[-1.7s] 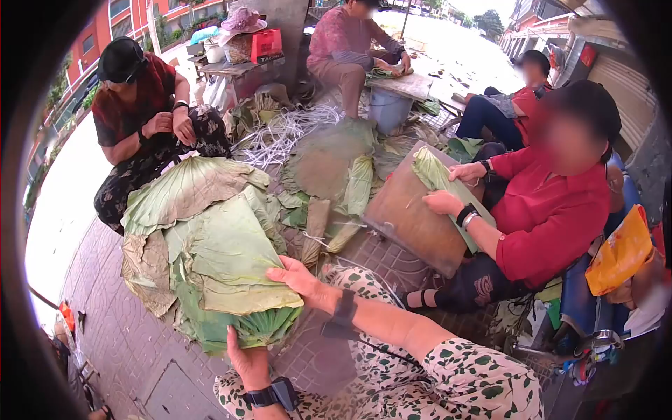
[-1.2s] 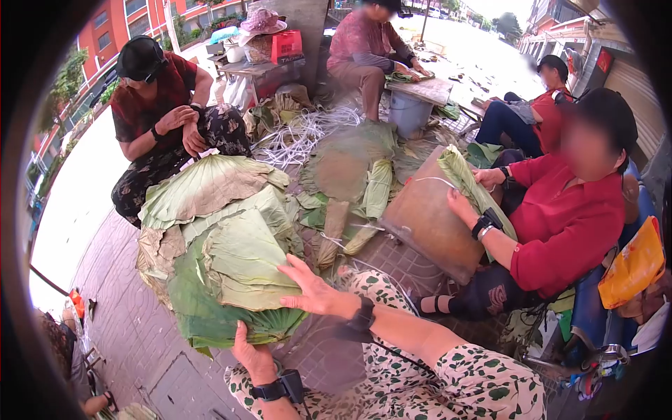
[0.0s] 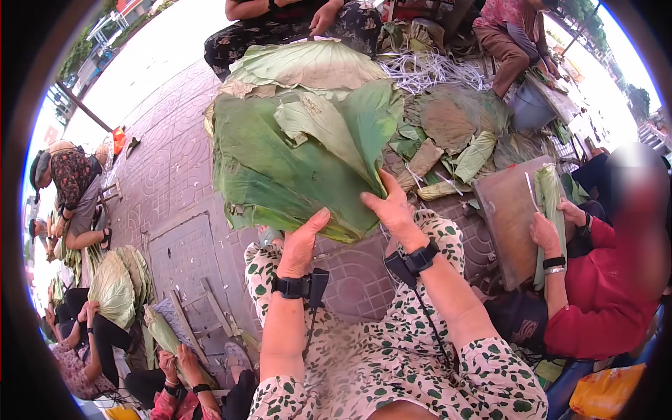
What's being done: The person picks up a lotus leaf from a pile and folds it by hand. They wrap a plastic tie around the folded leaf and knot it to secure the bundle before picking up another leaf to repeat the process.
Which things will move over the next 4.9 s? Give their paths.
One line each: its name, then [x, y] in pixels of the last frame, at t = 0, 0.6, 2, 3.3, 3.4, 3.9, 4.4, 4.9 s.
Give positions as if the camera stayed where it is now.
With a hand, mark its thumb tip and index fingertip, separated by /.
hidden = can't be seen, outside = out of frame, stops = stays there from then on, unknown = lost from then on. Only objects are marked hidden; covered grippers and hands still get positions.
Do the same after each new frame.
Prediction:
large green lotus leaf: [304, 163] [341, 158] [357, 147] [299, 101] [307, 106] stops
left hand: [320, 210]/[317, 195] [307, 201]/[310, 192] [338, 210]/[346, 205] [316, 219]/[319, 208] [319, 219]/[322, 210] [340, 223]/[340, 216] [357, 225]/[356, 217] [359, 229]/[360, 221]
right hand: [363, 193]/[371, 172] [386, 177]/[380, 161] [393, 175]/[391, 159] [313, 148]/[305, 126] [314, 151]/[306, 126] [366, 212]/[358, 186] [355, 209]/[348, 193] [451, 180]/[449, 174]

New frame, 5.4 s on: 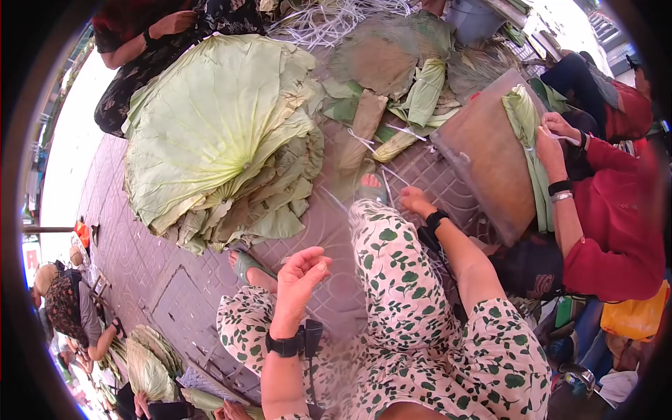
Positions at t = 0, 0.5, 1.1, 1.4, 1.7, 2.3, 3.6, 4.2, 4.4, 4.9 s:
brown dried lotus leaf: [362, 130] [362, 130] [347, 134] [325, 123] [235, 178] [194, 271] [206, 256] [206, 263] [209, 259] [218, 257]
white plastic tie: [360, 139] [360, 139] [350, 143] [332, 134] [291, 189] [232, 262] [244, 254] [243, 252] [246, 239] [271, 258]
right hand: [399, 198]/[401, 196] [365, 160]/[373, 149] [355, 156]/[359, 156] [350, 151]/[347, 145] [324, 199]/[310, 180] [252, 270]/[247, 255] [268, 245]/[259, 229] [263, 213]/[265, 217] [286, 178]/[277, 183] [267, 252]/[258, 233]

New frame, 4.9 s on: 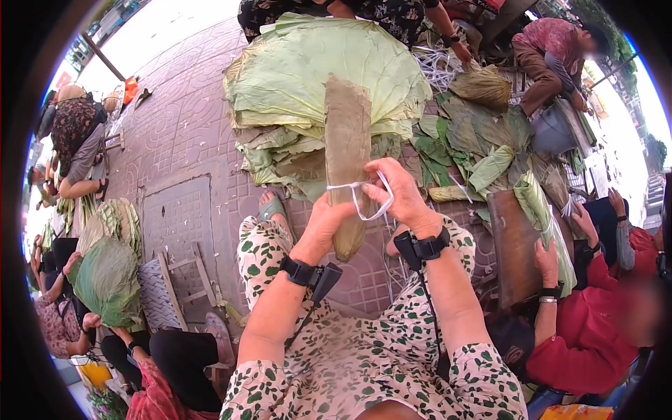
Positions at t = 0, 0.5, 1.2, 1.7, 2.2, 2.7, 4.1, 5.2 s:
brown dried lotus leaf: [348, 157] [344, 158] [335, 158] [303, 153] [282, 155] [283, 159] [322, 149] [334, 135]
white plastic tie: [365, 194] [362, 194] [359, 155] [328, 159] [341, 198] [391, 167] hidden hidden
left hand: [356, 202]/[355, 189] [357, 202]/[355, 189] [337, 194]/[355, 181] [287, 186]/[317, 167] [272, 182]/[300, 158] [265, 185]/[301, 154] [323, 180]/[342, 171] [346, 183]/[335, 171]
right hand: [367, 188]/[370, 170] [364, 188]/[365, 177] [399, 152]/[393, 156] [366, 175]/[366, 191] [359, 210]/[362, 208] [462, 186]/[462, 191] [359, 195]/[339, 197] [369, 188]/[371, 171]

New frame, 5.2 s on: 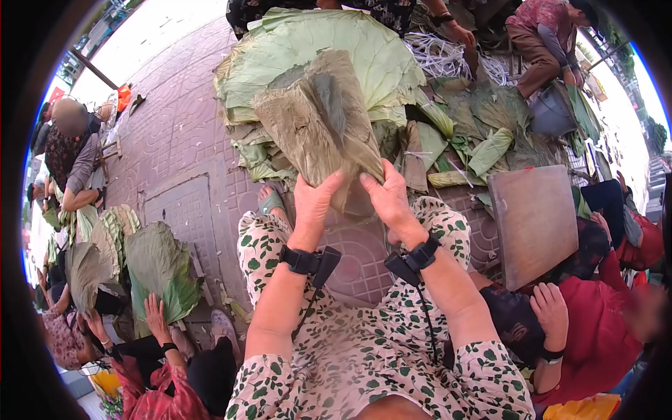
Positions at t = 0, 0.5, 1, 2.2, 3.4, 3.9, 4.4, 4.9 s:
brown dried lotus leaf: [323, 126] [315, 127] [341, 125] [320, 128] [326, 121] [326, 118] [417, 99] [538, 76]
left hand: [339, 173]/[327, 162] [350, 181]/[306, 157] [345, 179]/[327, 162] [319, 168]/[320, 157] [318, 167]/[319, 159] [317, 168]/[318, 162] [316, 173]/[316, 163] [312, 182]/[312, 170]
right hand: [362, 176]/[363, 159] [362, 183]/[364, 159] [371, 171]/[374, 157] [381, 164]/[379, 152] [375, 175]/[377, 153] [378, 172]/[380, 151] [431, 152]/[441, 137] [562, 132]/[573, 123]

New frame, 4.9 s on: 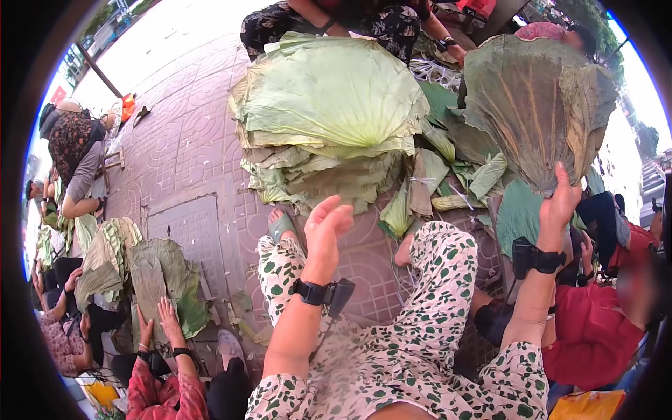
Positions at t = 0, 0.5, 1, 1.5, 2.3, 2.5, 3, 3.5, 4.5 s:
brown dried lotus leaf: [538, 110] [404, 9] [317, 95] stops
brown dried lotus leaf: [421, 184] [421, 184] [421, 184] [421, 184] [421, 184] [422, 182] [424, 174] [395, 197] [341, 187]
white plastic tie: [422, 181] [422, 181] [422, 181] [422, 181] [422, 181] [422, 181] [429, 170] [411, 172] [350, 178]
left hand: [339, 210]/[337, 198] [338, 208]/[337, 196] [342, 205]/[342, 195] [354, 213]/[353, 202] [372, 212]/[370, 204] [370, 211]/[370, 203] [375, 212]/[374, 202] [383, 227]/[363, 196] [345, 197]/[346, 190]
right hand: [559, 162]/[568, 152] [412, 54]/[416, 30] [336, 136]/[332, 110] [452, 187]/[452, 175] [422, 220]/[433, 211] [419, 214]/[429, 208] [432, 190]/[430, 186] [432, 191]/[416, 181] [366, 185]/[356, 174]

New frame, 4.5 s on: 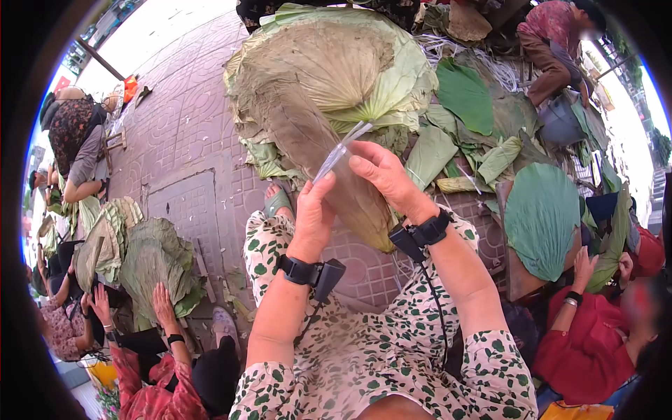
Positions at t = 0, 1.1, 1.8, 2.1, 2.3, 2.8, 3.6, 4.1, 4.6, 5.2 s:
brown dried lotus leaf: [326, 163] [337, 171] [337, 172] [336, 173] [337, 176] [337, 177] [340, 173] [350, 173] [331, 173] [324, 174]
white plastic tie: [338, 152] [327, 176] [328, 175] [331, 171] [335, 163] [361, 161] [371, 161] [375, 148] [350, 146] [340, 130]
left hand: [329, 173]/[333, 166] [355, 188]/[353, 173] [356, 194]/[353, 179] [354, 195]/[354, 180] [353, 194]/[354, 179] [351, 191]/[355, 178] [356, 190]/[359, 180] [363, 194]/[362, 179] [344, 189]/[354, 173] [335, 186]/[346, 173]
right hand: [352, 161]/[345, 149] [359, 170]/[358, 155] [353, 174]/[355, 161] [352, 173]/[353, 163] [355, 165]/[356, 160] [408, 127]/[403, 128] [387, 149]/[389, 130] [381, 145]/[377, 140] [382, 143]/[378, 135] [414, 130]/[418, 115]

